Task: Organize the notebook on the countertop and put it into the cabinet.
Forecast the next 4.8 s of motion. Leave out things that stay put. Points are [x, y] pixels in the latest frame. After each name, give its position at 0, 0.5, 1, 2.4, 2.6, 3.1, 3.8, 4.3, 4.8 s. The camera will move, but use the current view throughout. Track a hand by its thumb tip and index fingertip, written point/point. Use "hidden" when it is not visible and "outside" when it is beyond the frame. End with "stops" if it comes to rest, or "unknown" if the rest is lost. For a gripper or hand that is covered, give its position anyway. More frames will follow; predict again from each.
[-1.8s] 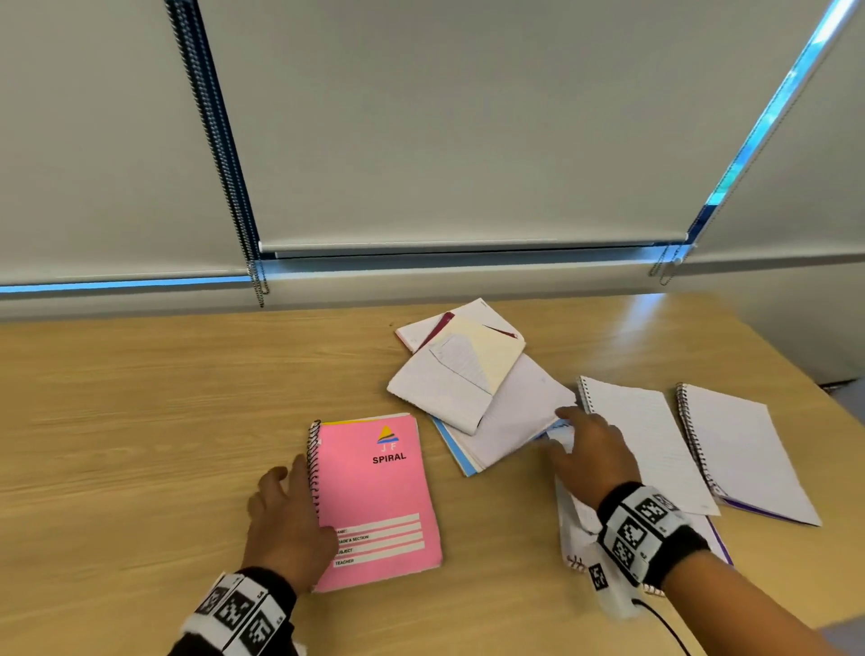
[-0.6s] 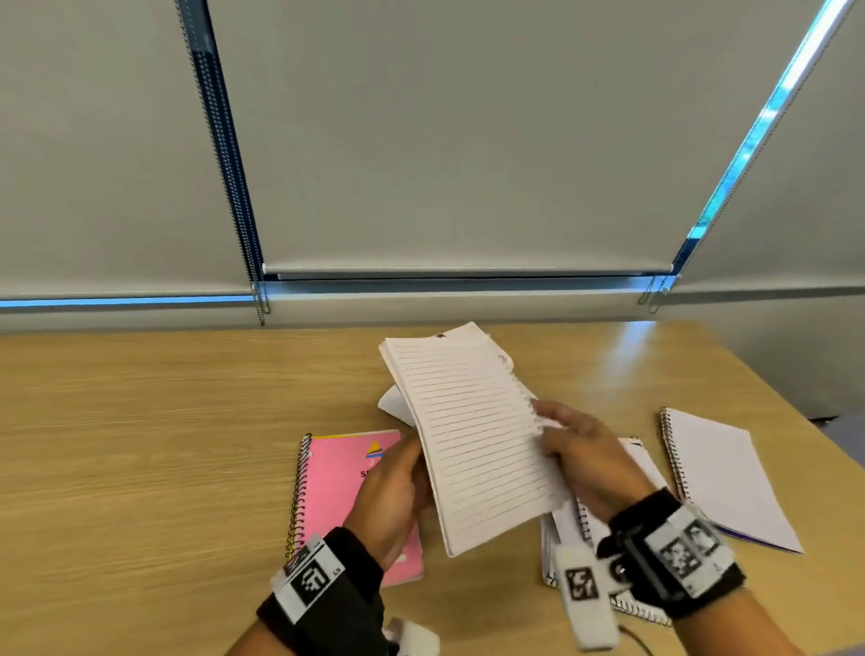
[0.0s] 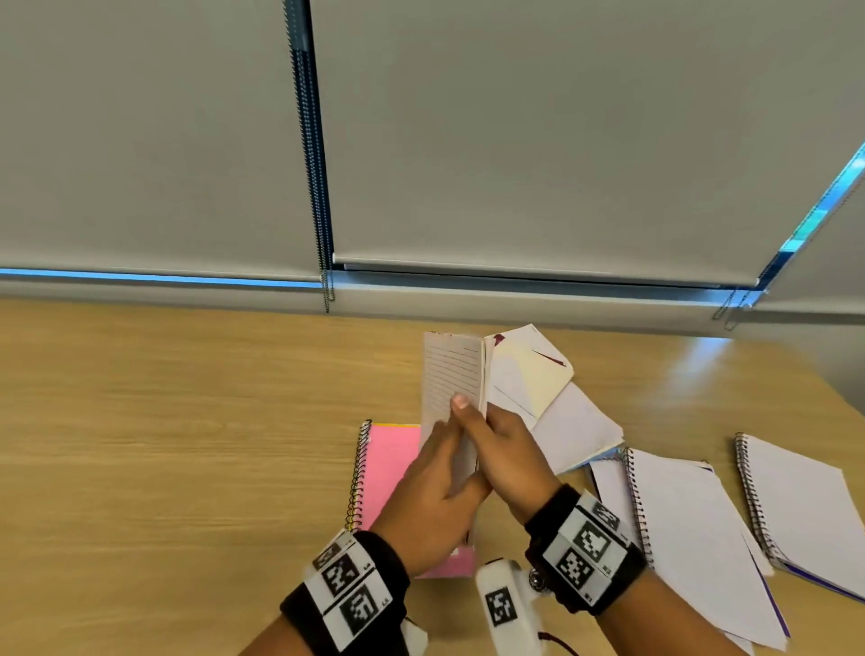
green spiral notebook: [454, 403] [468, 375] [461, 350] [450, 376] [480, 378] [417, 417] [431, 474] [414, 493] [414, 493]
dark blue JF spiral notebook: [703, 544] [703, 544] [703, 544] [703, 544] [703, 544] [703, 544] [703, 544] [713, 531] [709, 460]
left hand: [495, 454]/[486, 393] [502, 458]/[462, 368] [494, 434]/[449, 348] [347, 390]/[356, 374] [401, 410]/[373, 374] [392, 402]/[396, 386] [429, 521]/[416, 485] [438, 531]/[421, 490] [442, 531]/[426, 503]
right hand: [456, 391]/[437, 400] [477, 388]/[454, 391] [482, 364]/[455, 389] [564, 386]/[549, 369] [549, 377]/[529, 358] [459, 401]/[465, 377] [448, 484]/[469, 448] [636, 503]/[648, 492] [716, 449]/[713, 433]

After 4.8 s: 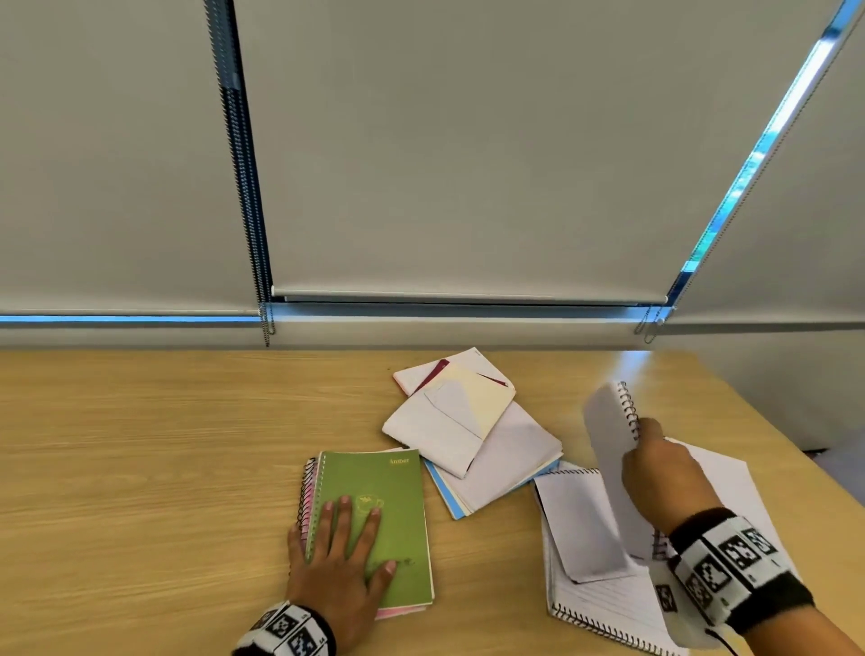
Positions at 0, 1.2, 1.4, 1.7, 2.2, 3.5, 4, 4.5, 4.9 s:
dark blue JF spiral notebook: [622, 467] [307, 502] [299, 497] [291, 514] [307, 511] [326, 482] [334, 459] [333, 497] [365, 520]
left hand: [393, 566]/[377, 538] [332, 459]/[346, 450] [301, 449]/[338, 441] [274, 437]/[322, 436] [274, 445]/[330, 441] [308, 462]/[305, 449] [231, 412]/[266, 382] [339, 491]/[320, 492] [315, 511]/[315, 485]
right hand: [637, 454]/[635, 439] [326, 468]/[350, 429] [315, 483]/[343, 425] [313, 521]/[338, 442] [323, 534]/[344, 453] [388, 465]/[365, 447] [440, 402]/[426, 390] [375, 448]/[363, 447] [405, 492]/[405, 455]

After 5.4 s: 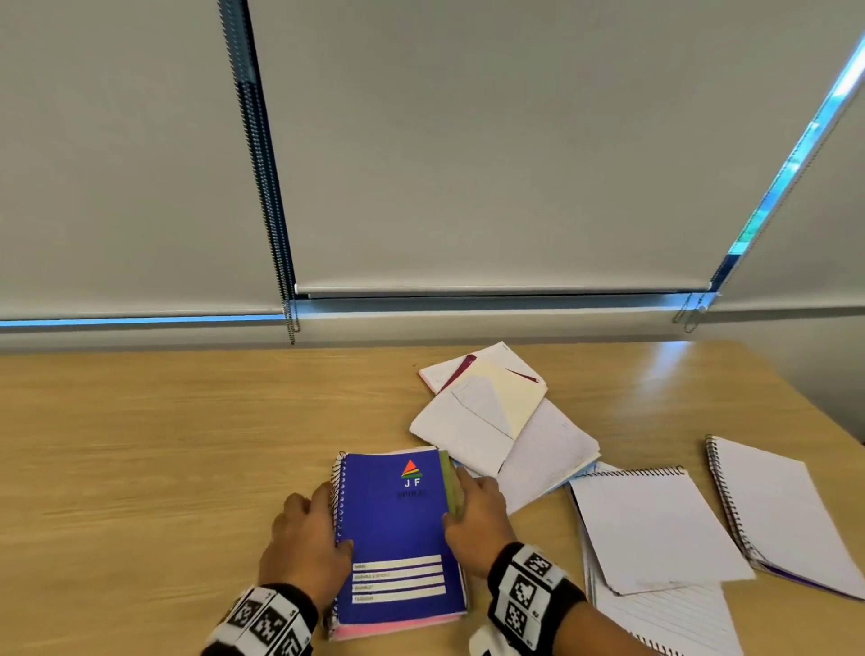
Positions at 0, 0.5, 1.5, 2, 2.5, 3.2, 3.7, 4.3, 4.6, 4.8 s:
dark blue JF spiral notebook: [655, 529] [680, 523] [686, 586] [598, 518] [584, 523] [606, 523] [611, 451] [570, 500] [502, 502] [418, 489]
left hand: [356, 529]/[334, 482] [504, 521]/[506, 491] [598, 522]/[585, 523] [494, 492]/[500, 486] [501, 532]/[463, 448] [530, 529]/[528, 535] [522, 459]/[534, 431] [492, 498]/[518, 508] [435, 476]/[444, 464] [363, 477]/[376, 470]
right hand: [446, 513]/[447, 468] [589, 511]/[596, 500] [605, 492]/[599, 494] [613, 504]/[622, 461] [654, 568]/[688, 537] [536, 519]/[517, 501] [647, 503]/[644, 458] [574, 449]/[596, 445] [488, 406]/[494, 391] [451, 427]/[466, 384]

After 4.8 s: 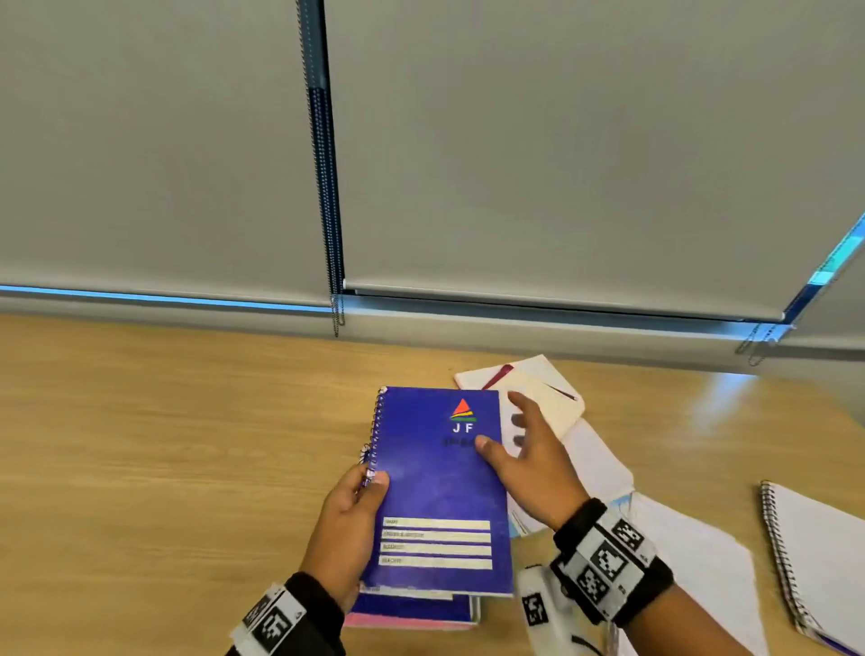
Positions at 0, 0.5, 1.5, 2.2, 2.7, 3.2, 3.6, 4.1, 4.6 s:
dark blue JF spiral notebook: [439, 490] [408, 522] stops
orange steno pad: [696, 575] [696, 575] [696, 575] [709, 587] [615, 559] [554, 548] [552, 551] [539, 556] [524, 576]
left hand: [389, 472]/[402, 467] [369, 511]/[363, 490] [482, 531]/[491, 494] [576, 563]/[595, 545] [682, 598]/[630, 453] [607, 549]/[553, 429] [614, 566]/[547, 427] [557, 517]/[528, 438] [513, 516]/[517, 495]
right hand: [480, 434]/[500, 393] [444, 531]/[440, 484] [609, 635]/[593, 555] [786, 601]/[753, 588] [609, 470]/[624, 465] [564, 476]/[547, 429] [553, 512]/[552, 447] [548, 514]/[550, 448] [539, 530]/[517, 523]

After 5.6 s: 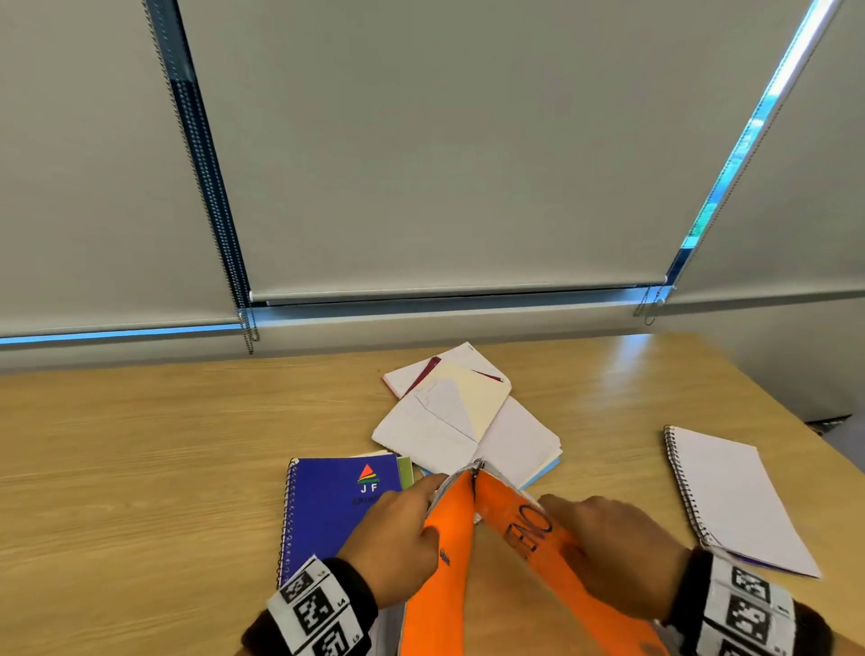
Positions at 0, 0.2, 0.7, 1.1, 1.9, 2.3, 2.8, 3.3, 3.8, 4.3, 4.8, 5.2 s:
orange steno pad: [484, 555] [499, 519] [541, 574] [510, 545] [573, 579] [570, 569] stops
maroon steno pad: [442, 415] [442, 415] [442, 415] [442, 415] [442, 415] [457, 412] [458, 414] [463, 417] [468, 425] [485, 408] [480, 475] [583, 486]
left hand: [437, 525]/[462, 476] [468, 520]/[491, 491] [542, 519]/[554, 511] unknown
right hand: [566, 541]/[534, 513] [618, 456]/[583, 444] [548, 513]/[539, 520] [545, 480]/[537, 474] [601, 560]/[608, 514] [536, 536]/[535, 494] [523, 525]/[524, 483] [523, 525]/[527, 481] [523, 522]/[529, 478] [520, 525]/[529, 479] [546, 447]/[522, 467] [612, 379]/[584, 374]

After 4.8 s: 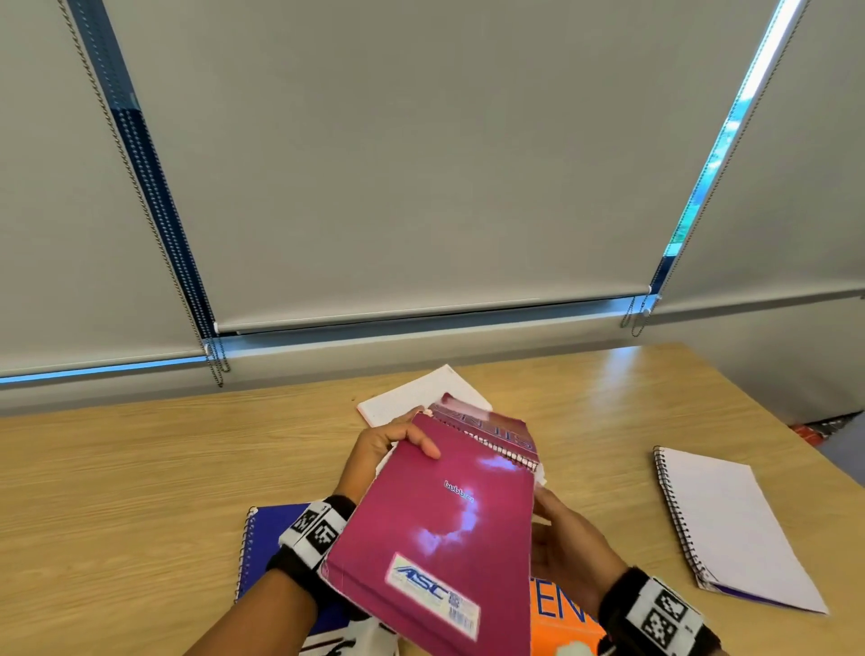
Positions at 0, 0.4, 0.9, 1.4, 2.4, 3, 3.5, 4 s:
maroon steno pad: [446, 527] [551, 543] [507, 532] [478, 589] [562, 636] [557, 605] stops
left hand: [430, 463]/[438, 457] [439, 469]/[457, 481] [440, 466]/[464, 450] [475, 471]/[456, 472] outside/[532, 600] [442, 482]/[438, 455] [427, 478]/[409, 451] [469, 445]/[476, 426]
right hand: [524, 485]/[500, 507] [586, 414]/[557, 408] [503, 495]/[490, 506] [510, 533]/[486, 506] [582, 643]/[620, 607] [566, 586]/[608, 526] [517, 564]/[537, 506] [453, 491]/[490, 411]

